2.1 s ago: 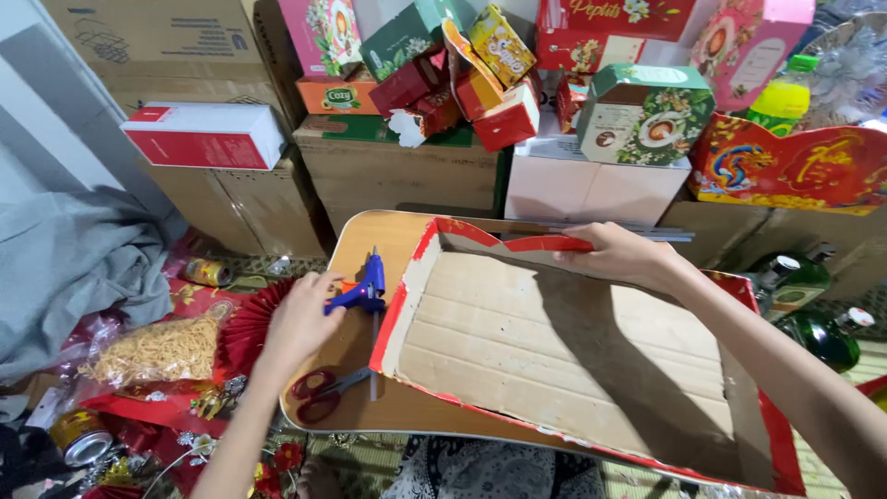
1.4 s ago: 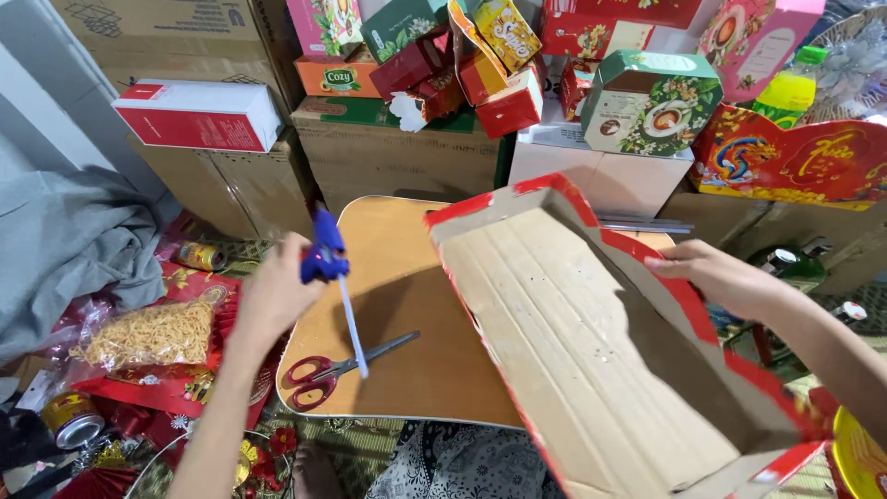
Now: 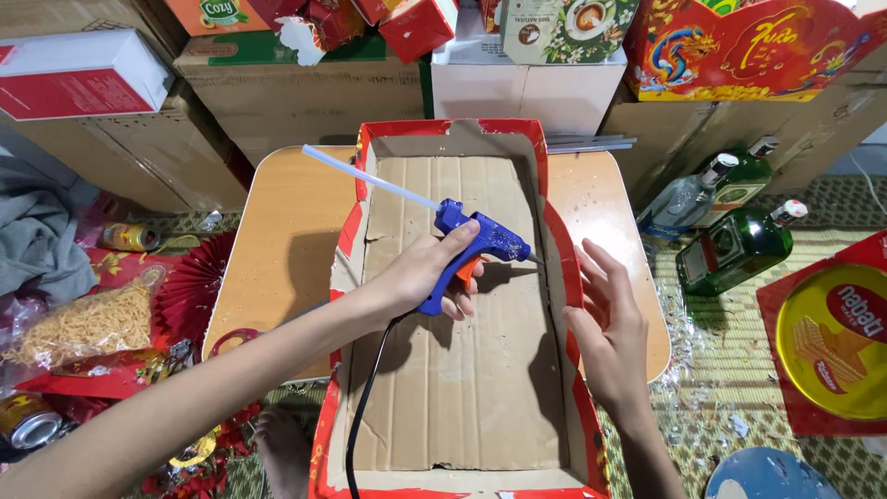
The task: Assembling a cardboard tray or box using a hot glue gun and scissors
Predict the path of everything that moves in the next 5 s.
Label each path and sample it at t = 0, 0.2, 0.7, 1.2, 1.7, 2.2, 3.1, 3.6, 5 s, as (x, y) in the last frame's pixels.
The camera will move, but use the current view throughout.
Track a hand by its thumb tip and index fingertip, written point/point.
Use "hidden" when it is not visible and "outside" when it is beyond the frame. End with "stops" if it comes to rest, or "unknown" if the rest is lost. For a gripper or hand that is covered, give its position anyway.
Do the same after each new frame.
red-edged cardboard tray: (457, 326) (458, 322) (457, 321) (455, 327) (455, 328) (456, 324) (457, 310) (453, 311) (447, 311)
blue hot glue gun: (478, 237) (481, 234) (477, 236) (475, 248) (478, 268) (472, 286) (172, 181) (285, 232) (257, 257)
left hand: (476, 220)/(476, 273) (475, 219)/(477, 273) (478, 226)/(474, 277) (479, 237)/(470, 287) (481, 259)/(470, 308) (484, 275)/(472, 324) (222, 209)/(188, 186) (291, 253)/(283, 225) (351, 220)/(339, 194)
right hand: (566, 311)/(578, 240) (569, 311)/(570, 250) (570, 311)/(568, 250) (570, 314)/(566, 251) (567, 312)/(567, 252) (565, 312)/(567, 250) (568, 319)/(573, 261) (567, 320)/(570, 261) (610, 234)/(562, 194)

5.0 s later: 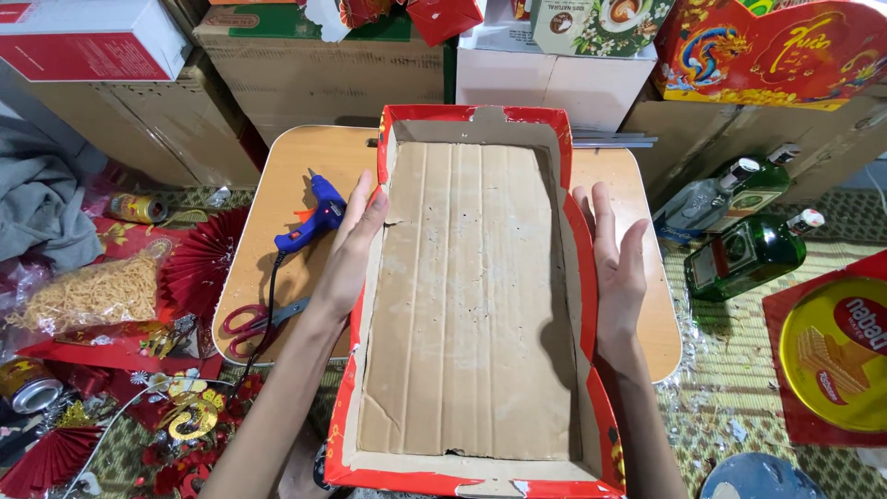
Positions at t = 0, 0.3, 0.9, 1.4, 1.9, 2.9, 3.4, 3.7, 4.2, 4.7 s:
red-edged cardboard tray: (473, 294) (472, 292) (474, 294) (505, 256) (619, 249) (579, 184) (556, 219) (523, 278) (543, 286) (537, 299)
left hand: (384, 194)/(367, 169) (389, 197)/(370, 168) (394, 202)/(373, 168) (400, 170)/(366, 113) (458, 240)/(438, 140) (425, 174)/(361, 6) (433, 158)/(372, 21) (451, 189)/(410, 99) (442, 201)/(425, 120) (455, 214)/(438, 149)
right hand: (650, 224)/(595, 183) (622, 221)/(593, 186) (605, 226)/(595, 186) (687, 213)/(688, 134) (742, 183)/(775, 8) (786, 245)/outside (760, 231)/(803, 110) (680, 223)/(689, 152) (694, 246)/(714, 160) (657, 252)/(663, 181)

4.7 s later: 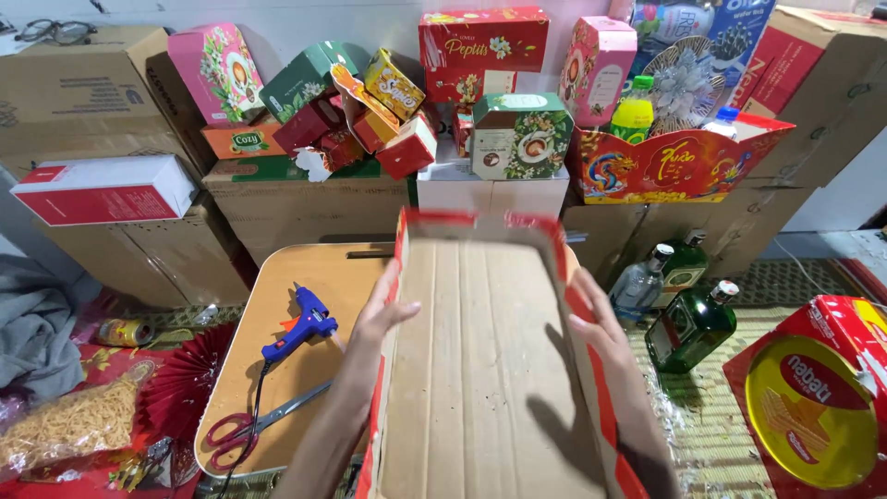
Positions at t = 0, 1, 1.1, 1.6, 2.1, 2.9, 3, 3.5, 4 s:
red-edged cardboard tray: (488, 374) (513, 337) (506, 333) (532, 293) (519, 330) (511, 330) (512, 330) (517, 334) (500, 353)
left hand: (412, 309)/(401, 262) (445, 267)/(439, 239) (445, 252)/(450, 223) (591, 197)/(558, 204) (587, 258)/(561, 265) (438, 396)/(481, 337) (437, 379)/(476, 338) (444, 381)/(477, 339) (382, 329)/(378, 299)
right hand: (572, 326)/(573, 272) (652, 378)/(650, 293) (632, 383)/(651, 303) (499, 397)/(521, 335) (468, 404)/(495, 333) (463, 388)/(493, 332) (468, 391)/(494, 335) (536, 237)/(536, 239) (552, 265)/(551, 247)

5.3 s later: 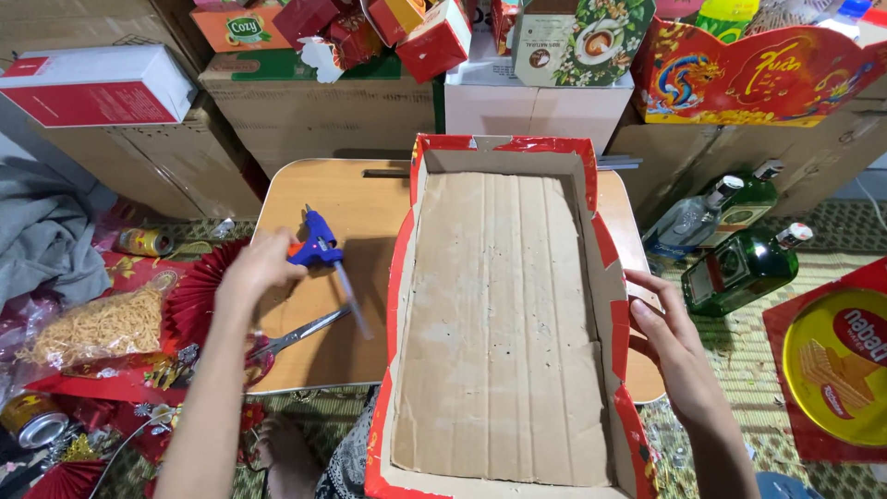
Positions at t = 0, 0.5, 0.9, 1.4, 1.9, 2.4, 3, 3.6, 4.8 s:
red-edged cardboard tray: (503, 319) (500, 321) (507, 333) (508, 328) (507, 323) (506, 321) (506, 319) (503, 321) (533, 319)
blue hot glue gun: (316, 243) (291, 202) (530, 238) (538, 250) (538, 249) (542, 254) (547, 272) (281, 234) (287, 277)
left hand: (302, 277)/(293, 250) (281, 232)/(316, 212) (512, 241)/(525, 294) (525, 244)/(531, 296) (526, 245)/(531, 298) (532, 252)/(530, 307) (538, 276)/(527, 329) (282, 269)/(270, 249) (403, 280)/(412, 236)
right hand: (638, 307)/(622, 274) (626, 317)/(620, 268) (617, 335)/(620, 266) (619, 322)/(623, 270) (619, 328)/(626, 273) (619, 327)/(626, 272) (619, 327)/(626, 271) (612, 334)/(618, 272) (650, 273)/(613, 259)

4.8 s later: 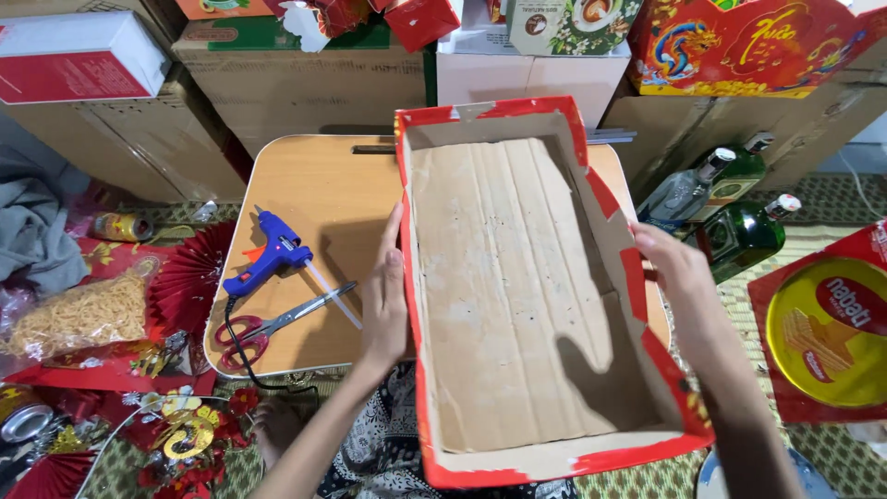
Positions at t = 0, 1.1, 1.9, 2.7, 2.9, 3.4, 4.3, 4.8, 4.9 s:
red-edged cardboard tray: (527, 291) (588, 225) (605, 189) (597, 207) (588, 196) (568, 185) (624, 185) (605, 196) (604, 165)
left hand: (394, 254)/(402, 209) (515, 341)/(486, 271) (508, 309)/(500, 268) (537, 315)/(537, 291) (534, 317)/(545, 288) (520, 299)/(514, 273) (509, 264)/(531, 260) (528, 277)/(549, 275) (527, 277)/(502, 270)
right hand: (644, 242)/(606, 230) (579, 192)/(599, 76) (594, 149)/(648, 4) (561, 159)/(575, 40) (535, 152)/(542, 29) (577, 141)/(576, 21) (654, 164)/(686, 47) (605, 153)/(609, 55) (647, 141)/(679, 24)

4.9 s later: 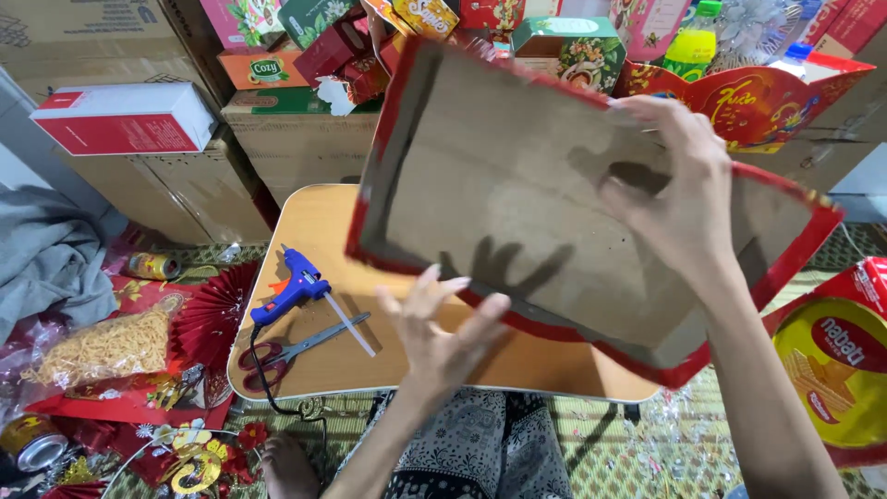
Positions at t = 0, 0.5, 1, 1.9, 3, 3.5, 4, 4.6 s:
red-edged cardboard tray: (575, 208) (544, 243) (521, 238) (524, 274) (511, 283) (512, 283) (508, 281) (514, 286)
left hand: (520, 305)/(496, 294) (465, 319)/(452, 294) (404, 247)/(404, 204) (407, 262)/(399, 227) (355, 427)/(360, 439) unknown
right hand: (608, 190)/(620, 106) (651, 243)/(671, 163) (626, 226)/(622, 166) (597, 274)/(619, 194) (559, 291)/(540, 273) (562, 291)/(543, 275) (548, 298)/(537, 277) (550, 293)/(542, 277)

